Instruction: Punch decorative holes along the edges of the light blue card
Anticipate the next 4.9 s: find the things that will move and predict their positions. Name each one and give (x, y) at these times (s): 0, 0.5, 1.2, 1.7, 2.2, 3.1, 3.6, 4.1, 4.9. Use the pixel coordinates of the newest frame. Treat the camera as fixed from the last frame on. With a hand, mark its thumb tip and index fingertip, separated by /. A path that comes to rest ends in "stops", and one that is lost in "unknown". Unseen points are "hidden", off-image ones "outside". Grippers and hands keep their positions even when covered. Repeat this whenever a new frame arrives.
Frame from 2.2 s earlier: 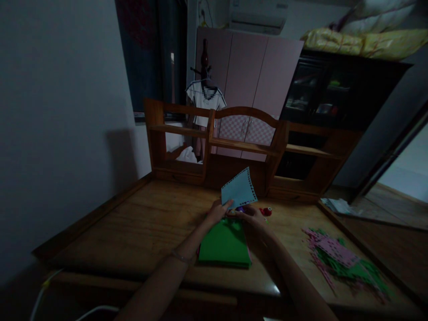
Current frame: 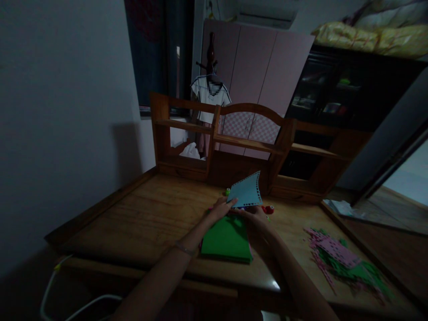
light blue card: (245, 193) (245, 193) (245, 192) (245, 191) (242, 187) (228, 178) (229, 178) (214, 174) (205, 175)
purple craft punch: (241, 210) (241, 210) (241, 210) (241, 209) (243, 207) (247, 203) (248, 201) (269, 198) (256, 205)
left hand: (237, 200)/(237, 202) (237, 201)/(237, 201) (236, 199)/(236, 202) (236, 199)/(237, 201) (235, 197)/(235, 200) (235, 197)/(236, 204) (235, 196)/(236, 203) (224, 188)/(226, 196) (218, 186)/(221, 192)

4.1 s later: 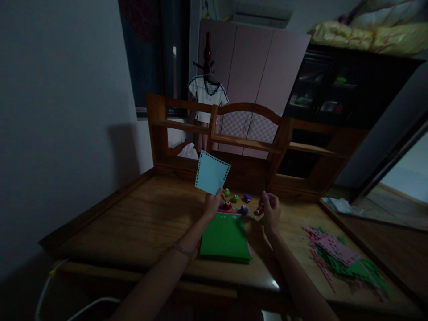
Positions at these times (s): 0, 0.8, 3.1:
light blue card: (212, 174) (203, 175) (225, 176)
purple craft punch: (267, 197) (254, 205) (253, 197)
right hand: (266, 195)/(265, 195) (251, 205)/(254, 204) (250, 199)/(252, 194)

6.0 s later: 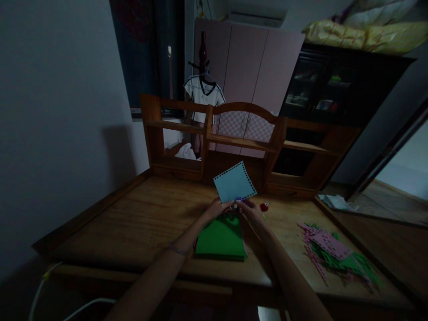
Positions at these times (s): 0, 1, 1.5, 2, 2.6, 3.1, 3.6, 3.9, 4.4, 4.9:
light blue card: (235, 184) (236, 186) (232, 184) (228, 182) (221, 178) (221, 178) stops
right hand: (239, 202)/(238, 201) (239, 203)/(239, 207) (238, 203)/(239, 207) (235, 205)/(234, 204) (241, 198)/(237, 204) (242, 199)/(237, 203) (245, 196)/(238, 202) (246, 195)/(239, 202) (241, 199)/(238, 200) (238, 202)/(240, 201)

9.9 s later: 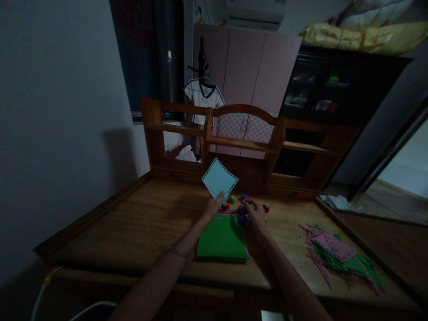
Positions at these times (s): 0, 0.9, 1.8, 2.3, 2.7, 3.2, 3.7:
light blue card: (220, 180) hidden (233, 187) (230, 184) stops
right hand: (244, 201)/(242, 202) (241, 202)/(239, 202) (248, 199)/(245, 200) (260, 209)/(262, 201) (260, 210)/(263, 207) (252, 206)/(259, 206) (255, 204)/(260, 202)

